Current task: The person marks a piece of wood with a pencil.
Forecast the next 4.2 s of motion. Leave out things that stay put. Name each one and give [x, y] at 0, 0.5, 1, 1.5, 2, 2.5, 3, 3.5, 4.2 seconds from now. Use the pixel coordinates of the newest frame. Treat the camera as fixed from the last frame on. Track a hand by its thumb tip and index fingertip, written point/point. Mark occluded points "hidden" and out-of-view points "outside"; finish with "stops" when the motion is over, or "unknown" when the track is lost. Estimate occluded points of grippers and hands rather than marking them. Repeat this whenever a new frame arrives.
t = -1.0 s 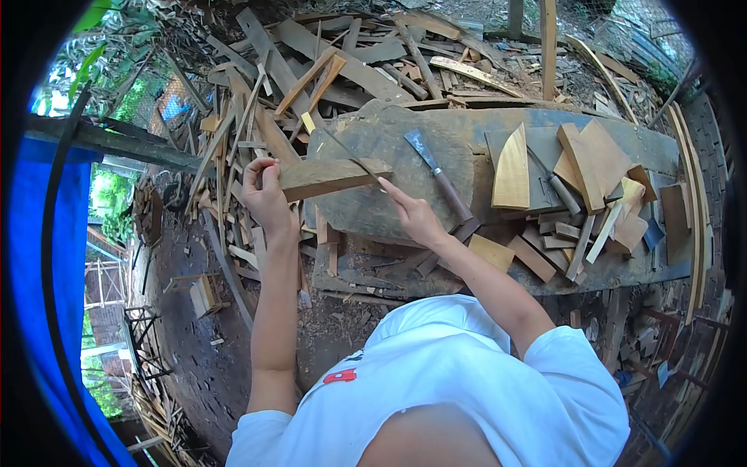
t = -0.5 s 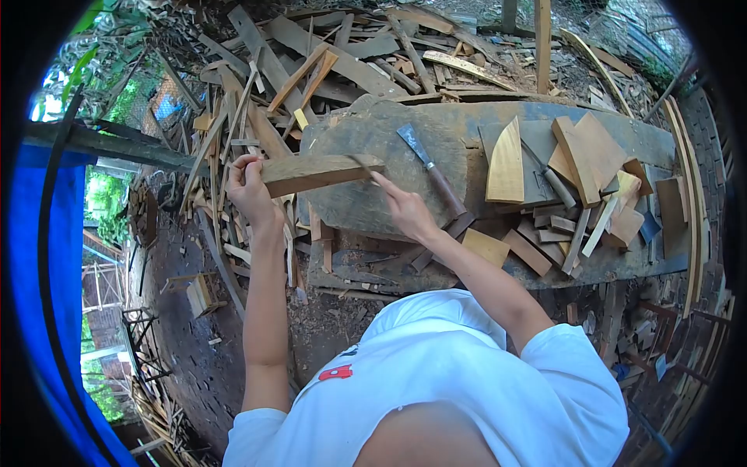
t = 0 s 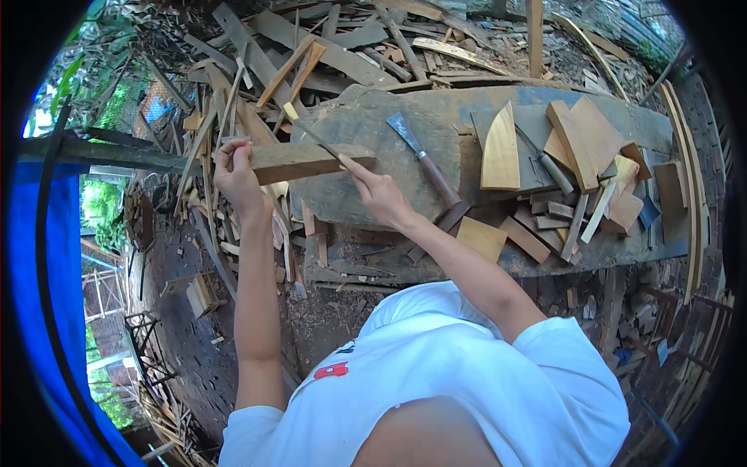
thin metal file: [323, 145] [341, 149] [360, 151] [363, 155] [315, 146] [295, 145] [315, 137] [354, 145] [328, 137]
left hand: [244, 148]/[244, 143] [245, 136]/[245, 132] [241, 145]/[240, 141] [236, 144]/[236, 140] [240, 142]/[239, 137] [244, 148]/[245, 141] [255, 145]/[260, 143] [259, 149]/[263, 147] [269, 155]/[272, 154]
right hand: [357, 180]/[347, 154] [373, 181]/[362, 158] [383, 189]/[373, 165] [383, 192]/[375, 167] [349, 185]/[338, 161] [332, 176]/[319, 153] [348, 175]/[336, 148] [373, 180]/[365, 158] [360, 171]/[348, 150]

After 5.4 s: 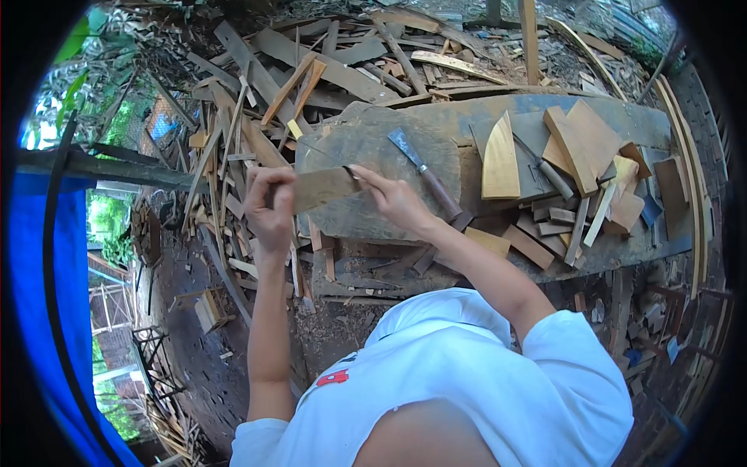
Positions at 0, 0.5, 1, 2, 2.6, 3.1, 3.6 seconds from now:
thin metal file: [338, 162] [341, 161] [324, 169] [350, 174] [378, 168] [488, 163] [455, 155]
left hand: [286, 182]/[287, 175] [290, 201]/[282, 184] [290, 207]/[280, 192] [277, 205]/[271, 195] [278, 208]/[270, 198] [251, 194]/[244, 184] [257, 201]/[252, 192]
right hand: [368, 187]/[354, 166] [375, 201]/[363, 176] [361, 196]/[349, 172] [376, 201]/[364, 179] [404, 200]/[396, 177] [489, 196]/[492, 178] [462, 183]/[461, 160]

